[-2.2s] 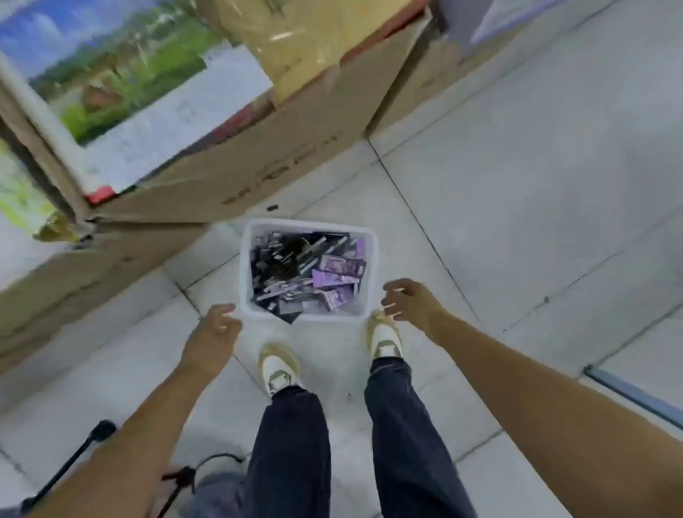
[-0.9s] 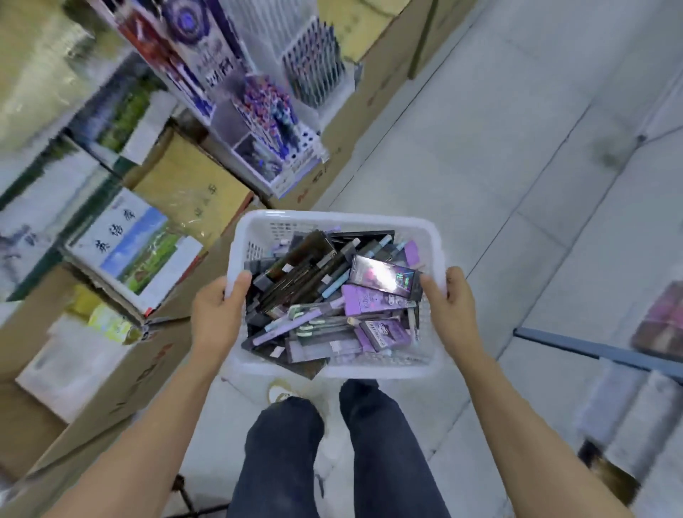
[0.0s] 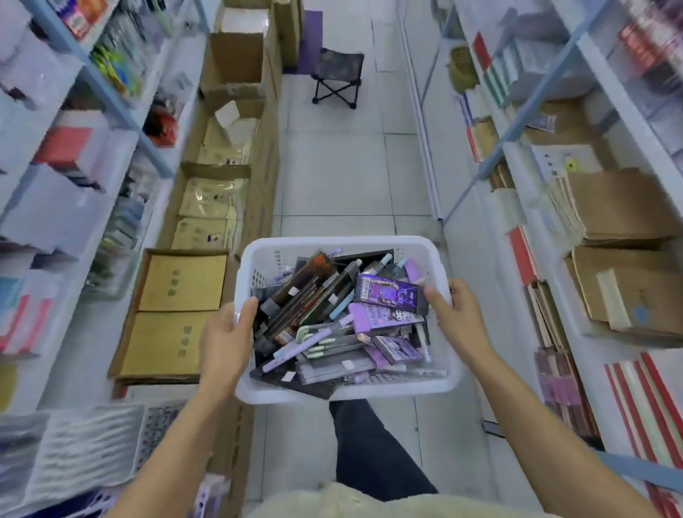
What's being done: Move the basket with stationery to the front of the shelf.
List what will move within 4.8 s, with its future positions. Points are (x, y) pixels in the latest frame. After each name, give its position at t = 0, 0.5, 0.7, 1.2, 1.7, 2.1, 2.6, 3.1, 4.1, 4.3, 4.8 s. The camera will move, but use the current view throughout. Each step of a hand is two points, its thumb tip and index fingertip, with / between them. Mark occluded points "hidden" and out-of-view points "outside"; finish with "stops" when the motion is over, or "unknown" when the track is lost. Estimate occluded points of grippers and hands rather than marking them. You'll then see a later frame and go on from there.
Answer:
white plastic basket of stationery: (346, 318) (337, 114) (341, 57) outside outside outside outside outside outside (402, 15) (396, 66)
left hand: (251, 296)/(254, 323) (270, 77)/(271, 108) (283, 15)/(285, 45) outside outside outside outside outside outside outside (399, 49)/(392, 51)
right hand: (425, 286)/(432, 296) (395, 82)/(399, 97) (396, 29)/(400, 44) outside outside outside outside outside outside (414, 26)/(412, 29) (405, 79)/(403, 77)

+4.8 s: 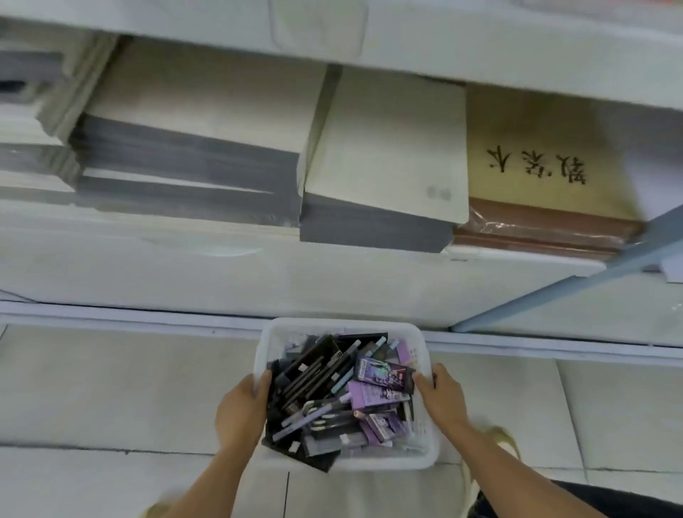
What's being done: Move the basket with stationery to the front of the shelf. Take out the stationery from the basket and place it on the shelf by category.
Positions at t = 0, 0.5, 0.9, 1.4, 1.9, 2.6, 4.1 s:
dark purple holographic lead case: (385, 376) (385, 376) (402, 380) (355, 354) (298, 392) (333, 410) hidden
green-capped pencil lead tube: hidden hidden hidden hidden (339, 416) (370, 361) hidden
green-capped pencil lead tube: hidden hidden hidden hidden (335, 425) (350, 363) hidden
left hand: (263, 369)/(259, 401) (282, 379)/(266, 383) (350, 404)/(341, 384) (339, 354)/(340, 349) (301, 380)/(302, 378) (337, 360)/(331, 351) unknown
right hand: (416, 372)/(427, 384) (420, 364)/(430, 357) (379, 383)/(383, 370) (346, 338)/(347, 342) (347, 425)/(334, 404) (344, 340)/(347, 347) unknown

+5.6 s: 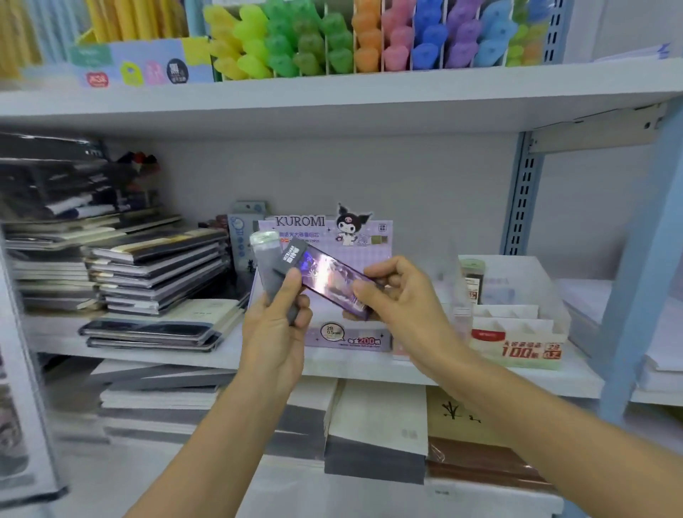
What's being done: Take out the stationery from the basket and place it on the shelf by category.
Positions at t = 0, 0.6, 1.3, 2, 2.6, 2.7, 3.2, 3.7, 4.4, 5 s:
dark purple holographic lead case: (327, 278) (315, 240) (287, 270) (279, 282) (272, 281) stops
green-capped pencil lead tube: (271, 269) (235, 286) (241, 300) (233, 304) (328, 272) (370, 272) (494, 265) (471, 284) hidden hidden
left hand: (300, 272)/(302, 269) (239, 289)/(254, 289) (243, 303)/(253, 304) (239, 305)/(250, 306) (324, 284)/(331, 279) (366, 291)/(361, 270) (467, 360)/(485, 310) (465, 356)/(483, 307) outside outside
right hand: (353, 286)/(363, 279) (322, 228)/(328, 211) (282, 254)/(281, 240) (275, 259)/(269, 249) (332, 258)/(335, 239) (383, 253)/(379, 243) (500, 243)/(495, 240) (479, 266)/(471, 252) outside outside

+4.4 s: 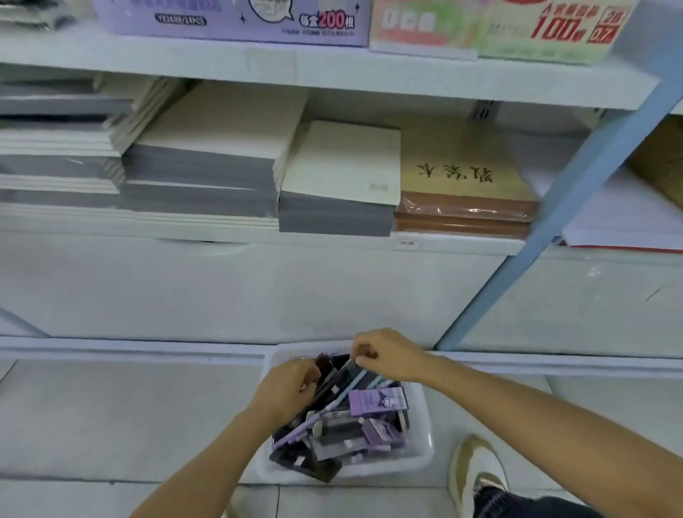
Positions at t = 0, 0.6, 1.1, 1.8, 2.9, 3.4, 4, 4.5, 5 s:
lilac Kuromi lead case: (378, 401) (372, 393) (287, 381) (290, 374) (299, 325) (301, 327) (312, 289) outside outside
green-capped pencil lead tube: hidden hidden hidden (341, 371) (379, 304) (375, 307) (390, 262) hidden outside
green-capped pencil lead tube: hidden hidden hidden (336, 368) (333, 311) (337, 315) (372, 274) hidden outside
green-capped pencil lead tube: hidden hidden hidden (334, 373) (320, 319) (324, 320) (334, 285) outside outside
left hand: (309, 379)/(312, 377) (332, 395)/(329, 385) (293, 392)/(302, 400) (306, 383)/(308, 386) (329, 323)/(331, 314) (333, 330)/(335, 321) (342, 293)/(345, 281) outside outside
right hand: (358, 357)/(355, 355) (359, 364)/(360, 361) (344, 415)/(341, 397) (343, 366)/(338, 363) (370, 277)/(378, 275) (361, 282)/(359, 282) (382, 239)/(367, 230) outside outside

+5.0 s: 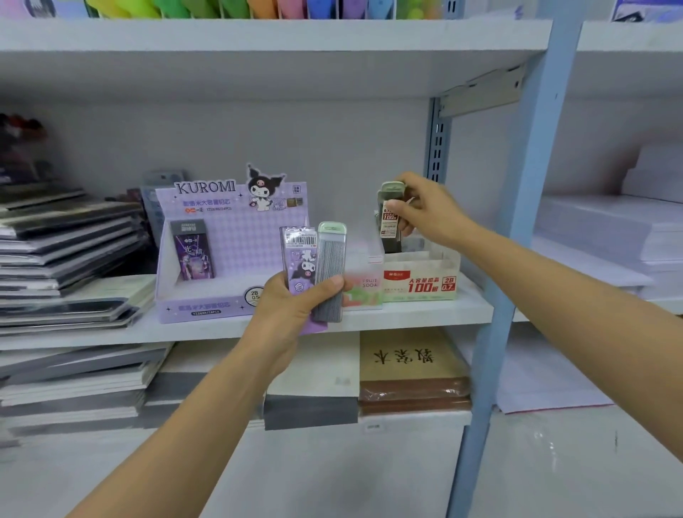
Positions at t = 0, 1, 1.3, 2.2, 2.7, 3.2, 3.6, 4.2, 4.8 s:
lilac Kuromi lead case: (301, 272) (309, 264) (307, 265) (300, 268) (335, 280) (340, 283) (336, 289) (286, 272) (243, 217)
green-capped pencil lead tube: (392, 218) (401, 242) (401, 242) (414, 250) (414, 250) (414, 250) hidden hidden hidden
green-capped pencil lead tube: (386, 216) (396, 238) (397, 239) (410, 240) (410, 240) (410, 240) hidden hidden hidden
green-capped pencil lead tube: (330, 271) (340, 263) (340, 264) (368, 250) (398, 236) (412, 233) (397, 245) stops
left hand: (339, 278)/(334, 268) (352, 272)/(347, 262) (352, 272)/(345, 260) (346, 269)/(339, 257) (367, 266)/(376, 267) (366, 277)/(368, 271) (359, 287)/(355, 275) (259, 270)/(260, 266) (200, 348)/(192, 291)
right hand: (389, 200)/(390, 194) (397, 237)/(390, 219) (403, 218)/(393, 214) (388, 234)/(375, 207) (415, 215)/(405, 226) (413, 217)/(413, 219) (397, 224)/(389, 204) (308, 273)/(317, 271) (229, 202)/(233, 187)

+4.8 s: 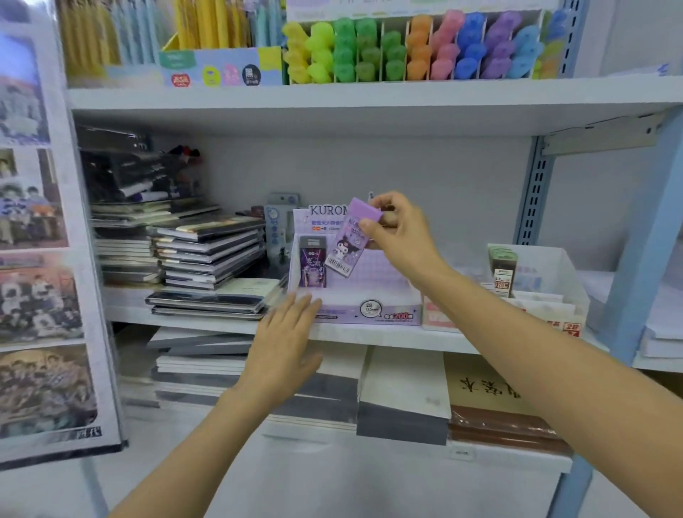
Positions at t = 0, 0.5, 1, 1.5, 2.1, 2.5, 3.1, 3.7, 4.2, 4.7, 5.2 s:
lilac Kuromi lead case: (353, 237) (336, 263) (333, 267) (330, 268) (321, 272) hidden hidden hidden hidden hidden hidden
left hand: (323, 347)/(319, 297) (304, 347)/(309, 316) (313, 337)/(321, 309) (314, 340)/(321, 310) outside outside outside outside outside outside outside
right hand: (364, 225)/(370, 213) (337, 248)/(340, 240) (332, 250)/(334, 243) (331, 254)/(329, 235) outside outside outside outside outside outside outside

